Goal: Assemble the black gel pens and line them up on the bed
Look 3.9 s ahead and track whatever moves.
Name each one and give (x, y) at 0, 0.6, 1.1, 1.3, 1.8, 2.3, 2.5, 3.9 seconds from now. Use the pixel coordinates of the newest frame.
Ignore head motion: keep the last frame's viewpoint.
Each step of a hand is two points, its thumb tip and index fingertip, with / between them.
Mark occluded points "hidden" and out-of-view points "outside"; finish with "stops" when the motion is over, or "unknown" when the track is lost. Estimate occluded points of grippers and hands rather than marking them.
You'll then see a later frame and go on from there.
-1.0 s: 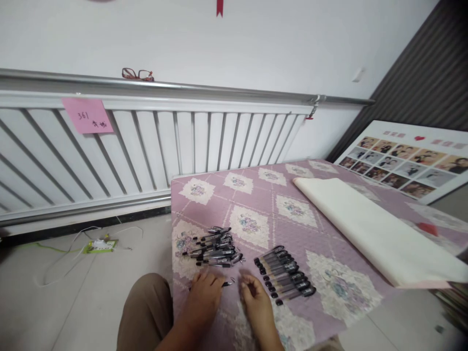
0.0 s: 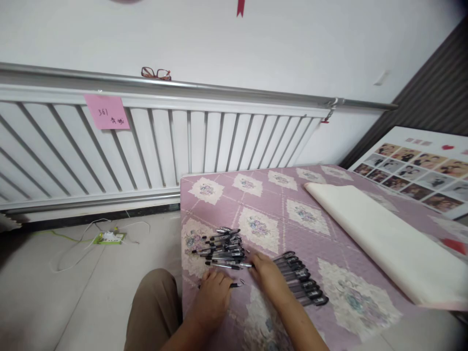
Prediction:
black gel pen: (228, 285) (230, 286) (237, 293) (236, 293) (237, 295) (236, 296) (240, 301) (311, 318)
clear pen cap with black clip: (249, 274) (253, 295) (253, 299) (251, 300) (255, 301) (249, 301) (254, 305) hidden
left hand: (230, 288)/(234, 284) (227, 288)/(236, 284) (231, 293)/(237, 291) (231, 294)/(237, 291) (231, 293)/(234, 293) (232, 295)/(234, 299) (235, 301)/(238, 302) unknown

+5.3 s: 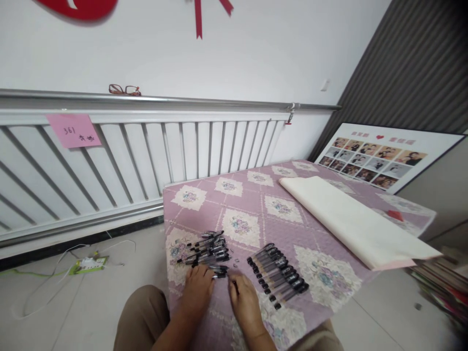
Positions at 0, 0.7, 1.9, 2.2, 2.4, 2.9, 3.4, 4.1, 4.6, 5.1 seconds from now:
black gel pen: (210, 276) (209, 289) (207, 286) (206, 285) (205, 285) (208, 293) (210, 297) (212, 302) stops
clear pen cap with black clip: hidden (224, 276) (237, 285) stops
small metal pen tip: hidden hidden (231, 267) (231, 285) (231, 288) (232, 296) (230, 296) (225, 302) stops
left hand: (211, 278)/(214, 277) (210, 289)/(214, 286) (205, 288)/(213, 282) (206, 288)/(212, 284) (205, 287)/(211, 284) (206, 297)/(216, 289) (209, 302)/(219, 295) (213, 305)/(221, 300) (214, 303)/(219, 303) (215, 300)/(219, 299)
right hand: (233, 282)/(228, 281) (224, 277)/(220, 272) (231, 279)/(225, 282) (231, 288)/(230, 292) (227, 299)/(228, 304) (232, 293)/(232, 291) (230, 296)/(230, 295) (225, 305)/(223, 305) stops

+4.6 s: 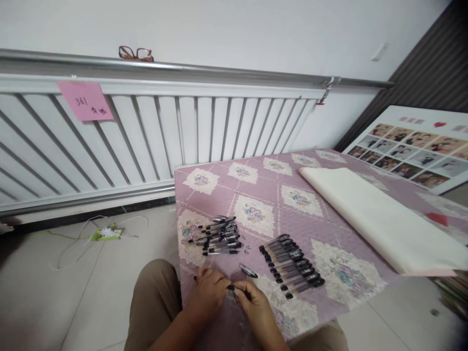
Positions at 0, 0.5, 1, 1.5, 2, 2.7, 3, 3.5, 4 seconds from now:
black gel pen: (222, 286) (222, 283) (227, 278) (227, 281) (229, 281) (224, 270) (225, 270) (228, 276) (229, 280)
clear pen cap with black clip: (249, 272) (249, 272) (249, 272) (249, 272) (249, 272) (250, 272) (250, 273) (260, 276) (244, 281)
small metal pen tip: (235, 289) (235, 286) (242, 283) (243, 283) (247, 283) (240, 265) (242, 265) (246, 274) hidden
left hand: (225, 286)/(230, 286) (226, 283)/(230, 283) (224, 281)/(229, 273) (219, 280)/(225, 280) (219, 281)/(226, 280) (218, 277)/(223, 274) (219, 276)/(225, 270) (222, 279)/(228, 275) (224, 281)/(229, 279)
right hand: (235, 288)/(231, 289) (235, 287)/(231, 288) (240, 282)/(237, 283) (243, 281)/(243, 286) (247, 280)/(246, 288) (254, 277)/(252, 268) (251, 278)/(249, 275) (259, 278)/(257, 272) (244, 281)/(241, 277)

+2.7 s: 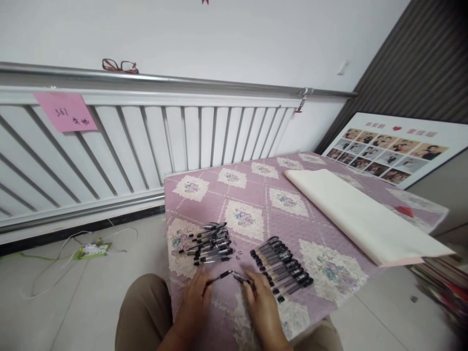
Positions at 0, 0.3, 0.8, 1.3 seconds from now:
black gel pen: (215, 279) (217, 278) (220, 284) (220, 288)
clear pen cap with black clip: (241, 278) (241, 279) (251, 281) (236, 288)
small metal pen tip: (231, 272) (233, 272) (237, 281) hidden
right hand: (245, 283)/(243, 274) (242, 285)/(240, 281) (249, 283)/(247, 277) (235, 289)/(232, 284)

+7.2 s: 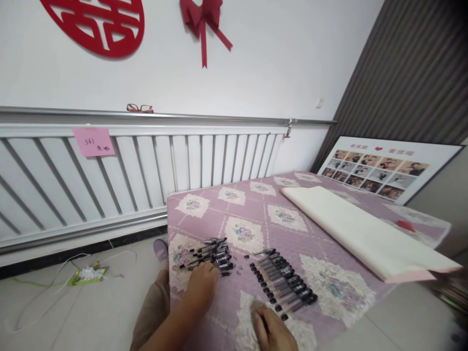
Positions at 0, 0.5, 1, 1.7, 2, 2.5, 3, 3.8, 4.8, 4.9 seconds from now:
black gel pen: (214, 273) (216, 281) (215, 284) (217, 285) stops
small metal pen tip: hidden (238, 269) (237, 273) (238, 284) (234, 287) (233, 291) (233, 292) (230, 290) (232, 289) (233, 288)
left hand: (215, 274)/(218, 276) (216, 282)/(218, 281) (215, 286)/(218, 286) (220, 288)/(223, 286) stops

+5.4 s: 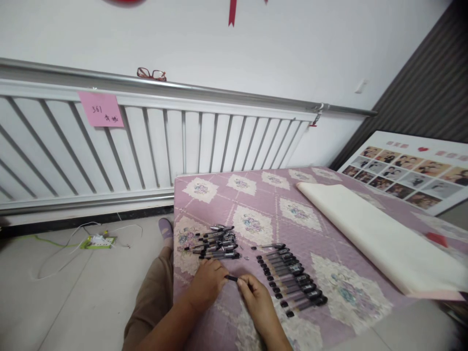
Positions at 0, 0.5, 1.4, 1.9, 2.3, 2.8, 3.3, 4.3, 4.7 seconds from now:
clear pen cap with black clip: hidden hidden (233, 256) (233, 256) (233, 254) (245, 261) (250, 277) (241, 280) (240, 283)
small metal pen tip: (238, 280) (239, 280) (237, 280) (235, 269) (233, 264) (235, 266) (239, 273) hidden hidden
left hand: (227, 278)/(228, 278) (227, 277)/(229, 278) (228, 279)/(227, 279) (224, 273)/(226, 271) (220, 269)/(224, 266) (222, 270)/(225, 267) (224, 274)/(229, 272) (227, 277)/(227, 280) (227, 279)/(227, 283)
right hand: (238, 279)/(238, 288) (238, 279)/(237, 283) (237, 279)/(237, 286) (248, 268)/(243, 269) (240, 257)/(232, 251) (247, 265)/(244, 262) (253, 276)/(251, 275) (245, 280)/(241, 279) (243, 283)/(240, 285)

